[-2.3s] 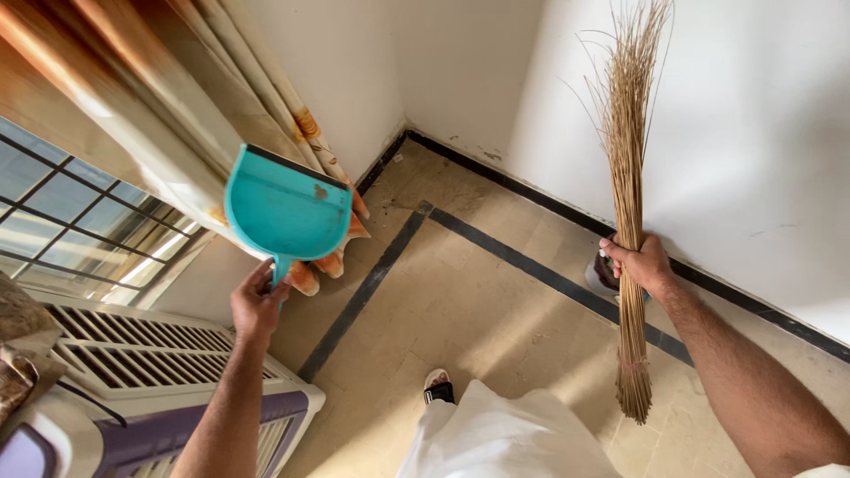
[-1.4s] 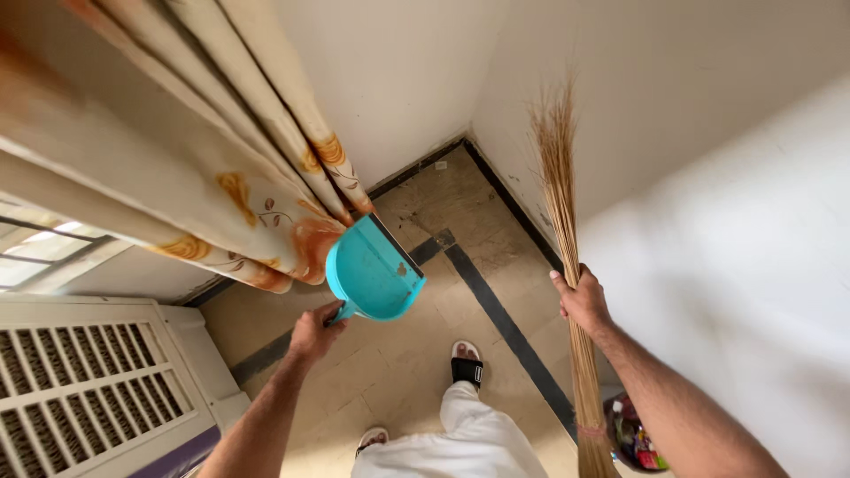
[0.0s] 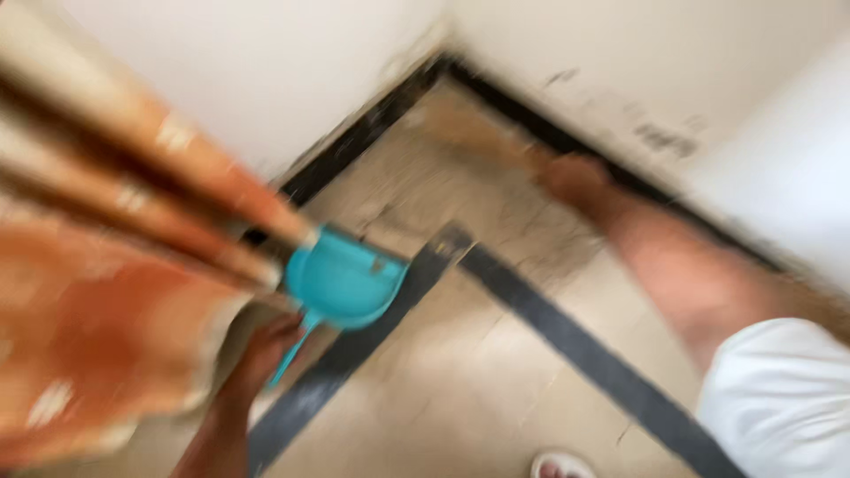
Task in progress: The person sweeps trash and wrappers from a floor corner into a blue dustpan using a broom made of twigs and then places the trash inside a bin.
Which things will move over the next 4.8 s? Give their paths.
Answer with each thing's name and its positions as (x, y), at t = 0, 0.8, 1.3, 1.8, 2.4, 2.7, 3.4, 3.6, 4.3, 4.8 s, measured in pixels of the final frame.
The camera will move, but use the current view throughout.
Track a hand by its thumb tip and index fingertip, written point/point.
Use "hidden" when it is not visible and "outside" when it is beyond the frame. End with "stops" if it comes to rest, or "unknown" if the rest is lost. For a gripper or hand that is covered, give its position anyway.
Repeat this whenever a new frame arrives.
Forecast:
blue plastic dustpan: (343, 281) (347, 261) (369, 253) (344, 262) (342, 272) (329, 281) (349, 278) (367, 268) (392, 246) (386, 247)
twig broom: (598, 186) (644, 230) (619, 216) (583, 198) (562, 176) (567, 156) (607, 156) (634, 163) (620, 187) (600, 167)
clear wrapper with white label: hidden (393, 138) (334, 192) (334, 192) (346, 233) (384, 228) (427, 229) (427, 229) (427, 229) (427, 247)
left hand: (302, 329)/(304, 315) (307, 299)/(309, 293) (330, 285)/(329, 274) (298, 291)/(304, 289) (291, 300)/(298, 292) (275, 313)/(284, 301) (298, 310)/(309, 300) (318, 300)/(323, 291) (351, 277)/(350, 265) (346, 279)/(347, 268)
right hand: (538, 181)/(539, 152) (525, 219)/(521, 197) (538, 200)/(540, 181) (502, 197)/(495, 173) (462, 194)/(448, 172) (506, 178)/(487, 163) (527, 175)/(512, 153) (586, 169)/(589, 144) (558, 190)/(552, 174) (539, 179)/(531, 156)

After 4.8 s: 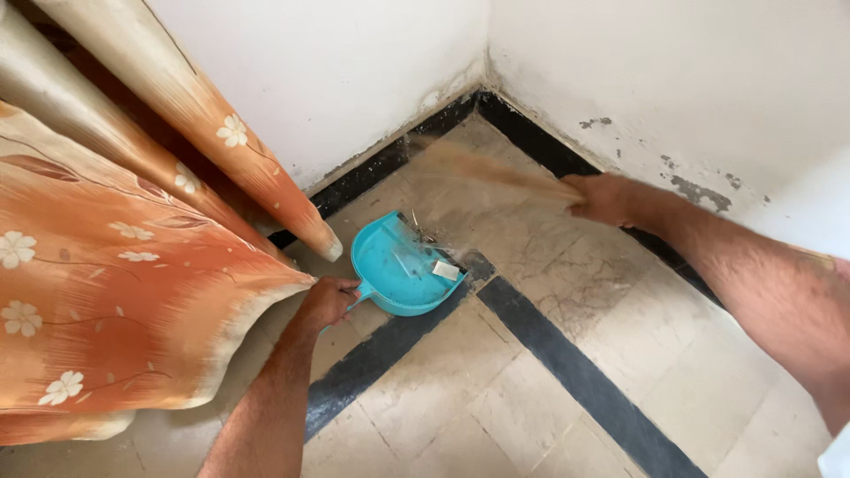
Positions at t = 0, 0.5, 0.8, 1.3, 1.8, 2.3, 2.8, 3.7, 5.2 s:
blue plastic dustpan: (402, 267) (392, 268) (381, 274) (388, 280) (392, 285) (399, 291) (399, 291) (402, 289) (403, 279)
twig broom: (624, 208) (618, 231) (595, 212) (620, 237) (622, 266) (628, 261) (610, 254) (552, 259) (557, 269)
clear wrapper with white label: (445, 270) (434, 269) (422, 275) (429, 279) (439, 287) (443, 291) stops
left hand: (359, 294)/(361, 284) (345, 295)/(349, 285) (331, 302)/(335, 293) (344, 309)/(341, 297) (369, 319)/(351, 287) (403, 255)/(374, 196) (382, 279)/(379, 218) (385, 326)/(383, 267) (377, 324)/(383, 320)
right hand: (562, 214)/(555, 193) (550, 236)/(540, 211) (516, 216)/(508, 202) (537, 240)/(527, 217) (575, 259)/(577, 232) (576, 255)/(576, 227) (548, 242)/(540, 215) (525, 260)/(499, 218) (521, 275)/(505, 245)

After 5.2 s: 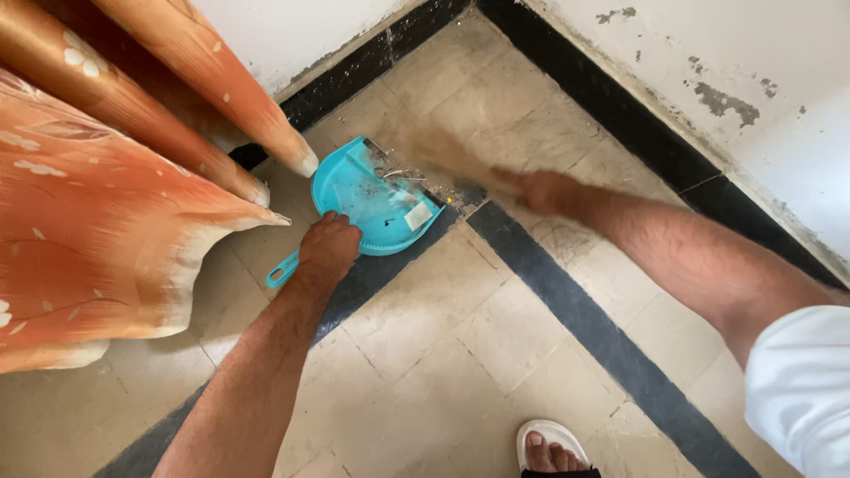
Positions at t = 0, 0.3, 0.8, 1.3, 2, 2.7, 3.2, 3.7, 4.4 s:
blue plastic dustpan: (372, 200) (375, 202) (375, 206) (370, 223) (341, 242) (368, 254) (330, 264) (322, 270) (303, 277)
twig broom: (545, 195) (561, 157) (523, 190) (514, 217) (506, 183) (530, 246) (487, 196) (455, 183) (521, 171)
clear wrapper with white label: (417, 215) (415, 217) (410, 224) (403, 242) (362, 272) (395, 285) (337, 310) (328, 316) (309, 331)
left hand: (343, 250)/(350, 245) (342, 253)/(349, 245) (323, 251)/(320, 206) (323, 263)/(320, 223) (281, 292)/(286, 241) (321, 301)/(317, 254) (280, 321)/(277, 270) (276, 320)/(271, 275) (268, 335)/(232, 284)
right hand: (504, 201)/(489, 165) (516, 171)/(502, 134) (492, 200)/(469, 161) (476, 227)/(452, 192) (451, 187)/(423, 166) (495, 260)/(465, 232) (451, 210)/(423, 170) (418, 198)/(381, 163) (496, 187)/(467, 146)

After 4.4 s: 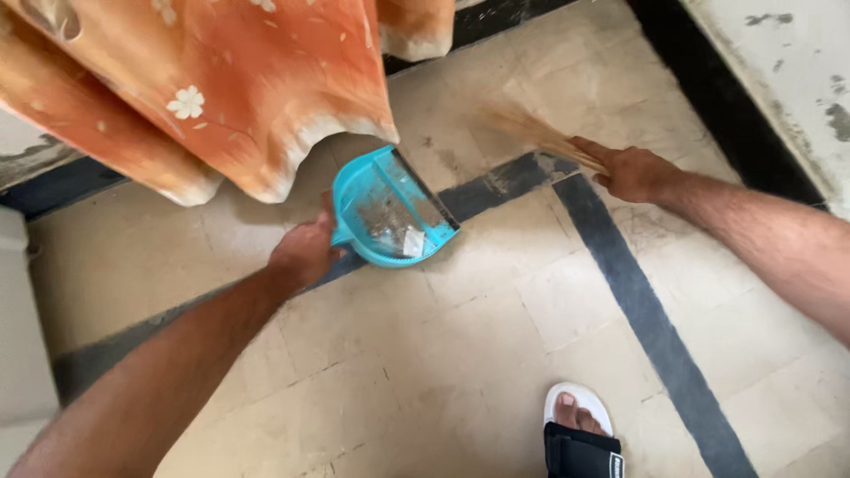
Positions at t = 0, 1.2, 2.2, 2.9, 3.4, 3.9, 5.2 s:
blue plastic dustpan: (390, 210) (378, 232) (411, 219) (531, 74) outside outside outside
twig broom: (624, 173) (578, 276) (582, 224) outside outside hidden hidden
clear wrapper with white label: (413, 242) (397, 266) (438, 253) (692, 95) hidden hidden outside
left hand: (339, 254)/(323, 198) (316, 274)/(317, 252) (352, 264)/(352, 232) (331, 141)/(371, 52) (596, 151)/(692, 63) outside outside
right hand: (595, 182)/(577, 138) (495, 248)/(476, 216) (561, 238)/(535, 192) outside outside unknown

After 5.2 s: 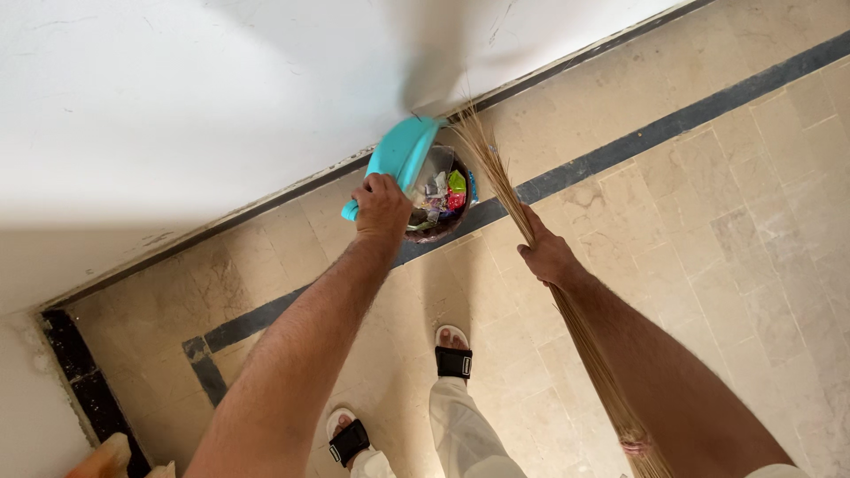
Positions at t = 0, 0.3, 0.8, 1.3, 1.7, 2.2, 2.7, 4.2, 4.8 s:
blue plastic dustpan: (401, 157) (394, 157) (378, 164) (263, 212) (180, 278) (191, 264) (172, 266) (171, 295) (171, 295)
twig broom: (554, 281) (554, 283) (539, 282) (501, 261) (402, 270) (319, 263) (338, 230) (598, 144) (366, 187)
trash bin with dark liner: (438, 197) (438, 197) (438, 197) (438, 197) (438, 197) (438, 197) (438, 197) (426, 183) (257, 295)
clear wrapper with white label: (438, 179) (438, 179) (438, 179) (438, 179) (438, 179) (438, 179) (438, 179) (438, 167) (245, 279)
left hand: (386, 207)/(382, 194) (378, 205)/(371, 189) (356, 213)/(351, 188) (233, 285)/(228, 249) (144, 351)/(134, 329) (144, 307)/(149, 299) (124, 306)/(124, 296) (404, 222)/(383, 218) (251, 347)/(230, 349)
right hand: (519, 248)/(527, 201) (518, 255)/(525, 207) (505, 252)/(514, 203) (474, 256)/(476, 207) (394, 281)/(383, 237) (310, 274)/(319, 230) (329, 267)/(351, 226) (536, 158)/(569, 136) (333, 225)/(353, 172)

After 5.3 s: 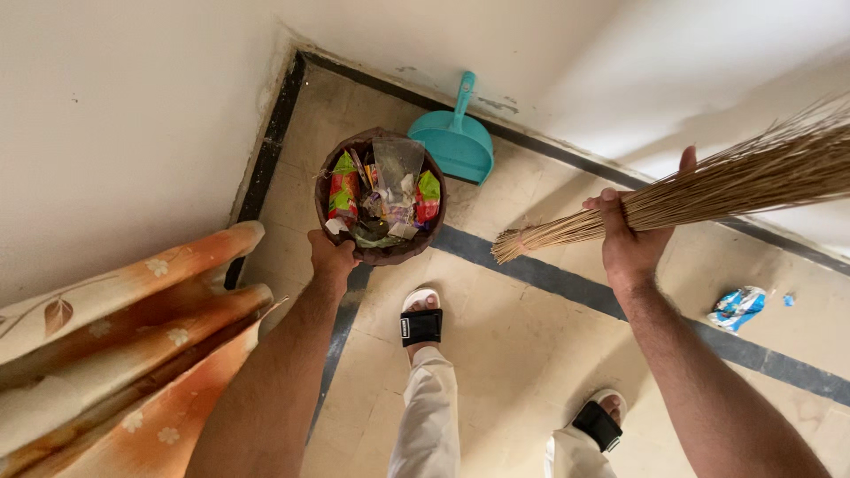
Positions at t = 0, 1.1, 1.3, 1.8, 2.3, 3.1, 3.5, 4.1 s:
twig broom: (671, 202) (544, 160) (484, 182) (638, 308) outside (831, 355) (717, 342) (577, 359)
trash bin with dark liner: (381, 198) (357, 189) stops
blue and white wrapper: (737, 308) (737, 308) (737, 308) (737, 308) (737, 308) (533, 277) (419, 241) (419, 241)
small blue scrap: (789, 300) (789, 300) (789, 300) (789, 300) (789, 300) (591, 249) (493, 224) hidden
clear wrapper with white label: (397, 175) (359, 167) stops
left hand: (351, 242)/(331, 233) (561, 250)/(550, 223) (561, 238)/(548, 234) (686, 320)/(676, 319) (732, 350)/(696, 349) (717, 353)/(697, 360) (644, 366)/(633, 372) (449, 446)/(457, 443)
right hand: (610, 192)/(693, 162) (525, 240)/(591, 154) (612, 312)/(691, 193) (798, 447)/(801, 408) outside (847, 438)/(845, 431) (765, 413)/(752, 396) (600, 417)/(598, 401)

